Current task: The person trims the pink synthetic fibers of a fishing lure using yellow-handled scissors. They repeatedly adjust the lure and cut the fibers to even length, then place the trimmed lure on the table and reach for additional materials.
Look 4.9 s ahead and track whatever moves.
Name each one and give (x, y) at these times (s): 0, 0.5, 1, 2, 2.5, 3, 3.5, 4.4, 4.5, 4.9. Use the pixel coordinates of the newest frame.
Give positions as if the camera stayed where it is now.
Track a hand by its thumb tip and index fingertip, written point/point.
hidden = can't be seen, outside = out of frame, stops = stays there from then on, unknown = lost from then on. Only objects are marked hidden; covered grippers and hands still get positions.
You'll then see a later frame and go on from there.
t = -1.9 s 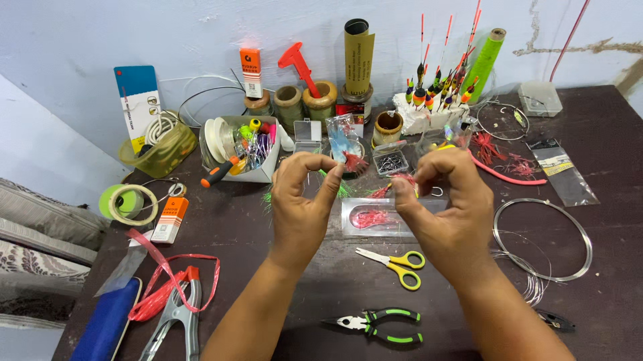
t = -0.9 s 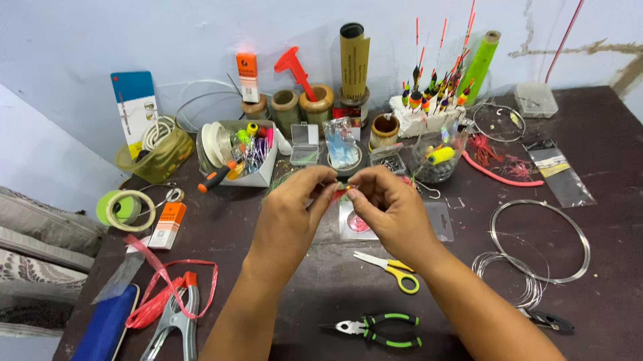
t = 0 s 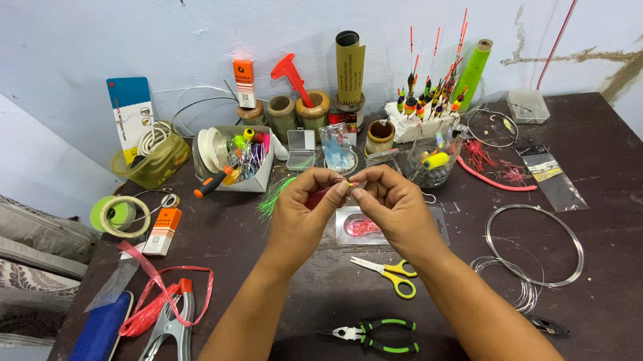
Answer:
pink fiber fishing lure: (332, 193) (330, 189) (330, 188) (342, 185) (357, 172) (345, 192) (343, 186) (348, 188) (350, 188) (357, 187)
left hand: (345, 185)/(344, 182) (344, 186)/(345, 178) (346, 185)/(344, 178) (351, 191)/(348, 177) (291, 163)/(297, 162) (337, 185)/(349, 176) (313, 179)/(324, 152) (348, 190)/(345, 188) (351, 191)/(349, 189) (358, 193)/(355, 192)
right hand: (353, 192)/(351, 179) (355, 188)/(354, 183) (359, 193)/(354, 187) (374, 177)/(371, 177) (389, 166)/(388, 167) (365, 190)/(362, 187) (368, 181)/(364, 182) (360, 189)/(355, 178) (363, 188)/(359, 180) (366, 187)/(363, 180)

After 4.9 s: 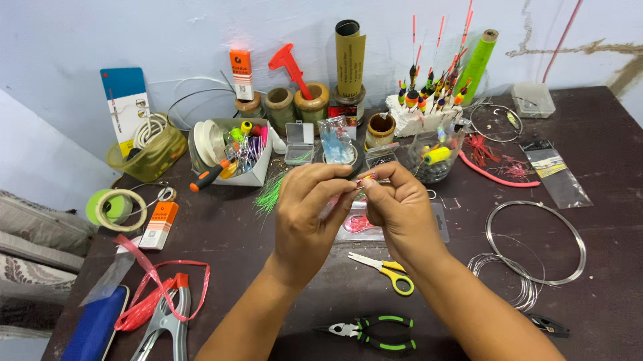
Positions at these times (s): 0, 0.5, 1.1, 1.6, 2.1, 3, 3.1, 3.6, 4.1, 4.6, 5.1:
pink fiber fishing lure: (357, 183) (342, 178) (343, 176) (343, 179) (341, 184) (314, 175) (318, 179) (330, 192) (383, 153) (391, 172) (351, 248)
left hand: (357, 190)/(354, 189) (341, 179)/(336, 182) (337, 178)/(335, 179) (336, 179)/(334, 179) (353, 198)/(346, 168) (314, 177)/(312, 156) (316, 178)/(316, 162) (328, 187)/(332, 173) (365, 248)/(354, 208) (471, 315)/(469, 266) outside/(414, 352)
right hand: (366, 184)/(363, 176) (363, 183)/(357, 178) (356, 196)/(354, 191) (361, 196)/(371, 157) (368, 184)/(364, 178) (371, 183)/(368, 182) (362, 190)/(362, 169) (352, 194)/(351, 190) (396, 184)/(398, 181) (412, 202)/(418, 195) (370, 231)/(368, 233)

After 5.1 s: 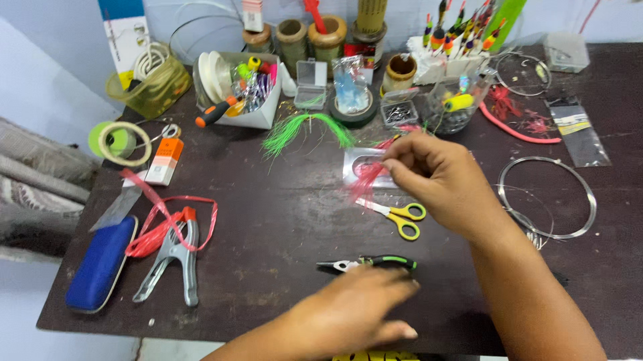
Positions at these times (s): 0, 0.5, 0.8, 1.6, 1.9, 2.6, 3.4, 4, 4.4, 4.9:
pink fiber fishing lure: (368, 178) (320, 203) (328, 203) (313, 196) (319, 199) (311, 192) stops
left hand: (411, 335)/(416, 286) (323, 226)/(306, 180) (340, 212)/(340, 189) (318, 199)/(318, 192) (323, 199)/(321, 194) (318, 209)/(311, 178) (311, 214)/(290, 168) (312, 214)/(292, 170) (314, 214)/(301, 168) (270, 110)/(265, 107)
right hand: (387, 165)/(384, 168) (339, 198)/(334, 189) (347, 199)/(344, 189) (381, 222)/(383, 210) (377, 224)/(383, 212) (370, 226)/(373, 205) (373, 225)/(373, 204) (368, 228)/(368, 212) (361, 231)/(363, 220) (326, 238)/(334, 235)

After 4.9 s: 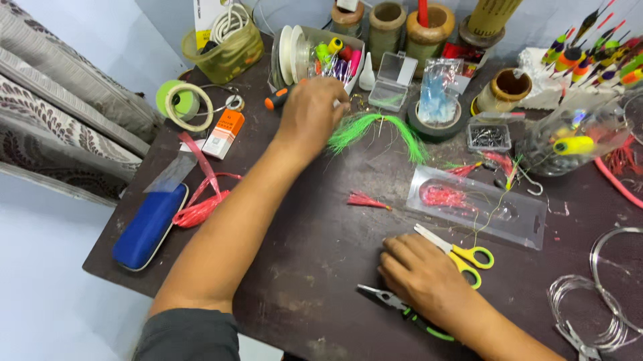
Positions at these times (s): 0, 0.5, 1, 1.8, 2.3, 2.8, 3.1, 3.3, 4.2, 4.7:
left hand: (347, 106)/(343, 103) (257, 76)/(252, 75) (180, 141)/(180, 136) (307, 144)/(303, 141) (345, 145)/(341, 150) (304, 60)/(311, 65) (307, 57)/(311, 55) (320, 69)/(322, 71) (324, 101)/(324, 93) (309, 84)/(319, 84)

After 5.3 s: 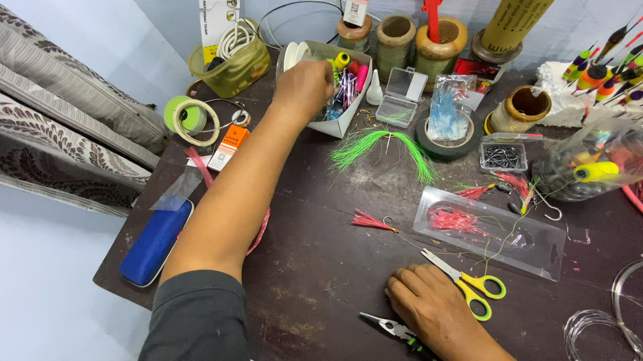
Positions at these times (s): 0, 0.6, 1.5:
bundle of shiny silver-purple tinsel: (345, 89) (345, 89) (327, 80)
left hand: (331, 87)/(328, 86) (324, 99)/(322, 97) (324, 66)/(319, 74)
right hand: (387, 288)/(391, 287) (387, 289)/(391, 291) (351, 254)/(366, 256)

